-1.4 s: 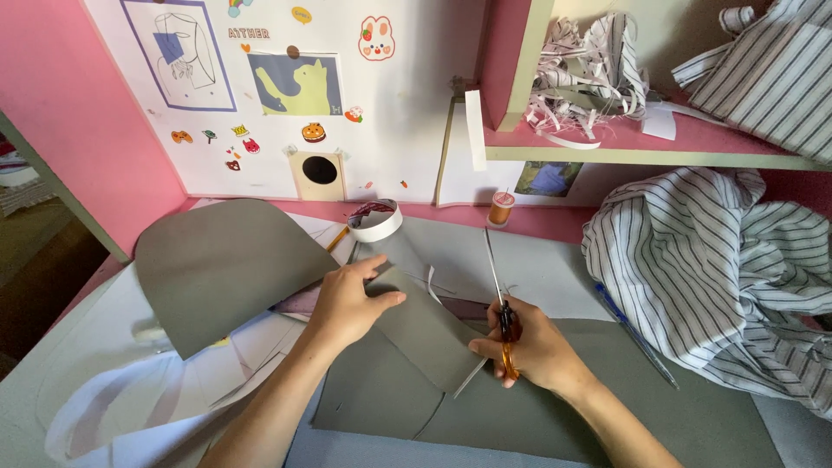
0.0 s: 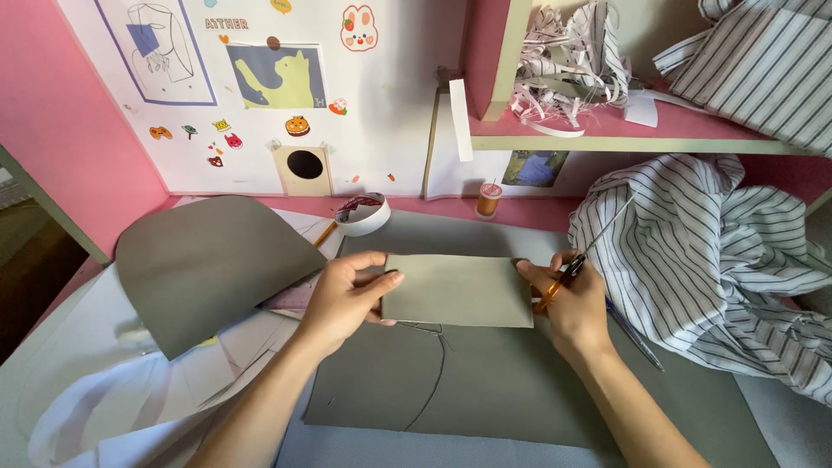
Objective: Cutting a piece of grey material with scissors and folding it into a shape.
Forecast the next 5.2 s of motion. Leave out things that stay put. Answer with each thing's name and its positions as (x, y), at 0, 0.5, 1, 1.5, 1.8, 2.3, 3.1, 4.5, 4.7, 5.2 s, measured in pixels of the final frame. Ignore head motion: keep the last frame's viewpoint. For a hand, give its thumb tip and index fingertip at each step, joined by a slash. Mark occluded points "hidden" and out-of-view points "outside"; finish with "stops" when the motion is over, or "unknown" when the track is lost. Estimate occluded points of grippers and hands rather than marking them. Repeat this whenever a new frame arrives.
grey rectangular fabric piece: (458, 290) (443, 279) (451, 285) (438, 291) (435, 315) (431, 308) (464, 356) (457, 367) (456, 370) (438, 366)
orange-handled scissors: (575, 264) (561, 265) (576, 261) (555, 267) (531, 285) (523, 289) (585, 276) (546, 282) (545, 282) (498, 305)
left hand: (395, 280)/(396, 266) (392, 275)/(388, 262) (401, 319)/(401, 288) (422, 301)/(413, 291) (401, 299)/(398, 296) (391, 288)/(403, 278) (475, 355)/(483, 341) (474, 357)/(473, 336) (473, 352)/(475, 333) (443, 299)/(442, 297)
right hand: (518, 262)/(547, 271) (502, 293)/(517, 269) (513, 287)/(532, 258) (499, 294)/(514, 272) (486, 323)/(489, 292) (486, 325)/(492, 309) (522, 308)/(534, 289) (481, 299)/(506, 280) (483, 294)/(503, 277) (445, 346)/(450, 304)

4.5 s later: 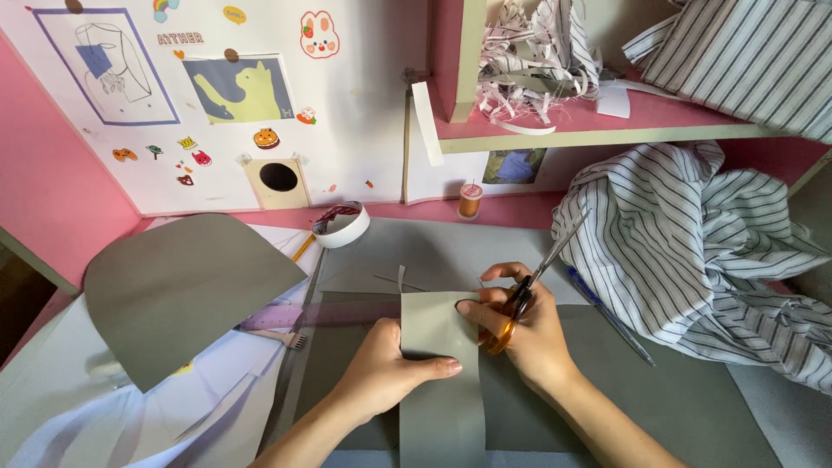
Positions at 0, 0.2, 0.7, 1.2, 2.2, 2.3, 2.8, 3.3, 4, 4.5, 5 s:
grey rectangular fabric piece: (441, 380) (440, 383) (421, 380) (416, 376) (432, 394) (434, 398) (437, 408) (437, 391) (436, 388) (435, 392) (438, 405)
orange-handled scissors: (526, 286) (526, 286) (480, 312) (479, 316) (542, 412) outside outside outside outside outside outside
left hand: (457, 368)/(457, 345) (456, 363)/(459, 342) (422, 310)/(422, 308) (405, 291)/(414, 287) outside/(479, 358) (459, 459)/(475, 342) (471, 371)/(453, 284) (475, 322)/(455, 244) (468, 306)/(449, 224) (476, 349)/(483, 309) (474, 336)/(482, 285)
right hand: (462, 308)/(486, 286) (463, 302)/(484, 283) (427, 358)/(431, 314) (427, 358)/(444, 331) outside/(498, 332) outside/(468, 435) outside outside outside outside outside

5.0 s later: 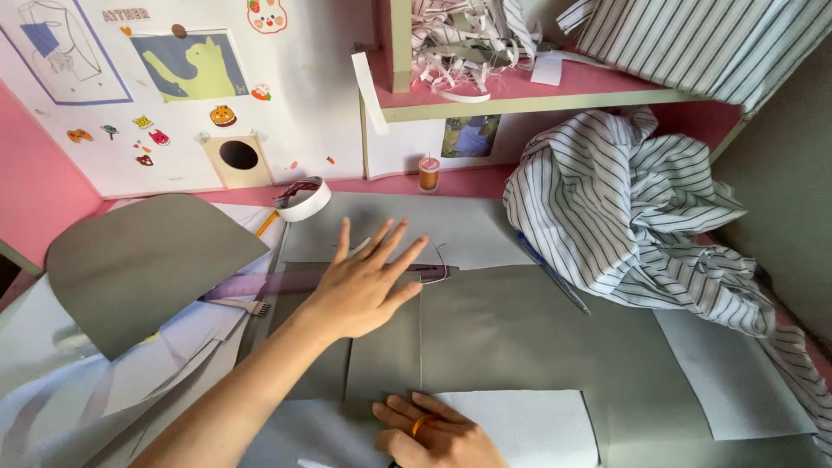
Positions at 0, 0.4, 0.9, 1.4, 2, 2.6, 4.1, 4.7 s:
grey rectangular fabric piece: (386, 348) (389, 334) (351, 256) (339, 246) (298, 235) (344, 247) (428, 314) (349, 286)
orange-handled scissors: (411, 438) (514, 277) (435, 255) (436, 251) (424, 247) (453, 236) (481, 218) (452, 232)
left hand: (420, 286)/(427, 239) (380, 411)/(398, 375) (334, 231)/(342, 215) (347, 244)/(345, 231) (306, 229)/(304, 213) (375, 269)/(311, 206) (386, 299)/(403, 248) (340, 246)/(339, 266)
right hand: (401, 440)/(387, 440) (462, 284)/(471, 266) (395, 290)/(403, 264) (399, 299)/(402, 258) (395, 275)/(398, 247) (409, 263)/(428, 243) (433, 255)/(460, 241) (425, 246)/(416, 231)

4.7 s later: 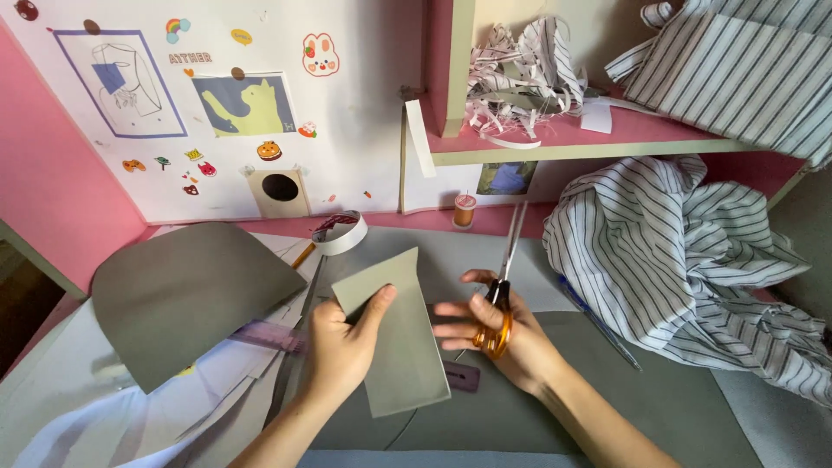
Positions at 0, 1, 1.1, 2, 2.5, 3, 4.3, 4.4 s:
grey rectangular fabric piece: (394, 335) (364, 286) (391, 313) (335, 270) stops
orange-handled scissors: (501, 286) (486, 305) (492, 302) (453, 323) (451, 334) stops
left hand: (389, 293)/(384, 313) (391, 301)/(373, 279) (411, 313)/(408, 306) (386, 309)/(325, 222) (392, 323)/(387, 322) (386, 327)/(387, 305) (387, 326)/(387, 308) (384, 309)/(382, 308)
right hand: (473, 299)/(463, 281) (440, 338)/(448, 307) (442, 336)/(456, 308) (436, 358)/(428, 324) (442, 370)/(427, 345) (437, 373)/(429, 344) (432, 375)/(431, 353) (430, 377)/(430, 353)

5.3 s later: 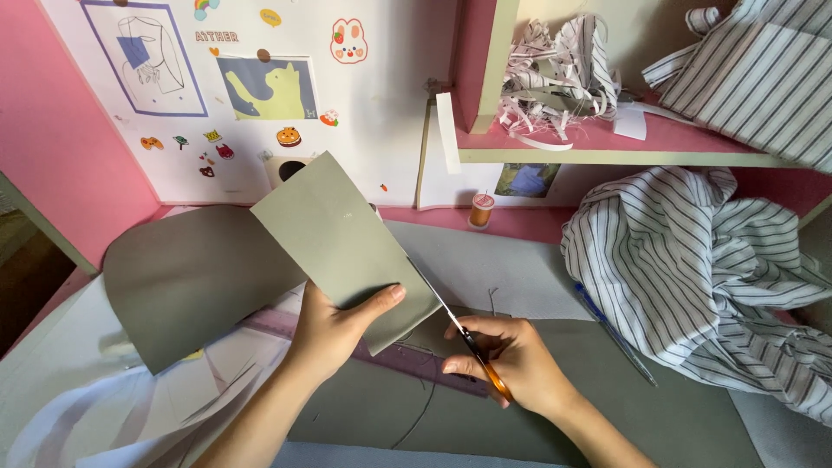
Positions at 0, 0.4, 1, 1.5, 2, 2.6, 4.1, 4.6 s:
grey rectangular fabric piece: (347, 252) (354, 256) (364, 262) (363, 260) (366, 262) (399, 302) (404, 349) (422, 356)
left hand: (400, 291)/(386, 276) (407, 296)/(393, 280) (414, 304)/(399, 282) (412, 303)/(398, 281) (416, 304)/(400, 279) (413, 304)/(387, 284) (403, 280)/(400, 281) (419, 296)/(418, 311)
right hand: (442, 371)/(445, 348) (448, 367)/(441, 348) (441, 366)/(434, 332) (438, 368)/(437, 339) (447, 348)/(437, 332) (440, 370)/(441, 345) (438, 360)/(436, 351) (441, 356)/(424, 351)

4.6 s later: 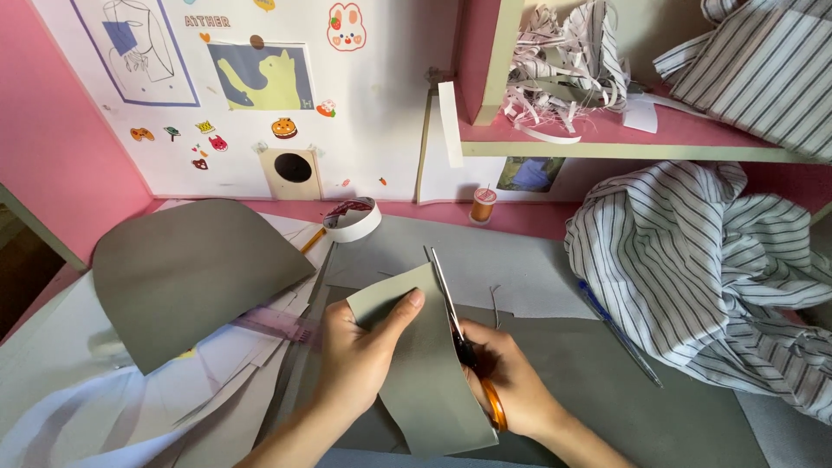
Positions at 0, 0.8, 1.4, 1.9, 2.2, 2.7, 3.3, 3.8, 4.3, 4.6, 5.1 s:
grey rectangular fabric piece: (421, 360) (421, 369) (422, 364) (421, 370) (419, 370) (420, 370) (415, 370) (414, 358) (394, 317) (387, 293) (400, 310)
orange-handled scissors: (460, 341) (461, 339) (464, 337) (461, 339) (460, 340) (461, 340) (460, 339) (475, 327) (481, 315) (491, 311) (472, 328)
left hand: (418, 297)/(417, 313) (423, 303)/(423, 308) (420, 298)/(419, 304) (422, 302)/(423, 307) (422, 301)/(422, 305) (422, 301)/(422, 311) (422, 299)/(418, 308) (416, 295)/(413, 302) (409, 289)/(390, 265) (372, 288)/(388, 258) (431, 320)/(422, 303)
right hand: (442, 362)/(423, 355) (434, 360)/(418, 342) (446, 352)/(431, 350) (432, 359)/(418, 345) (429, 361)/(420, 348) (431, 361)/(420, 347) (449, 374)/(420, 347) (434, 360)/(439, 330) (446, 352)/(455, 317) (450, 346)/(461, 320) (435, 369)/(464, 356)

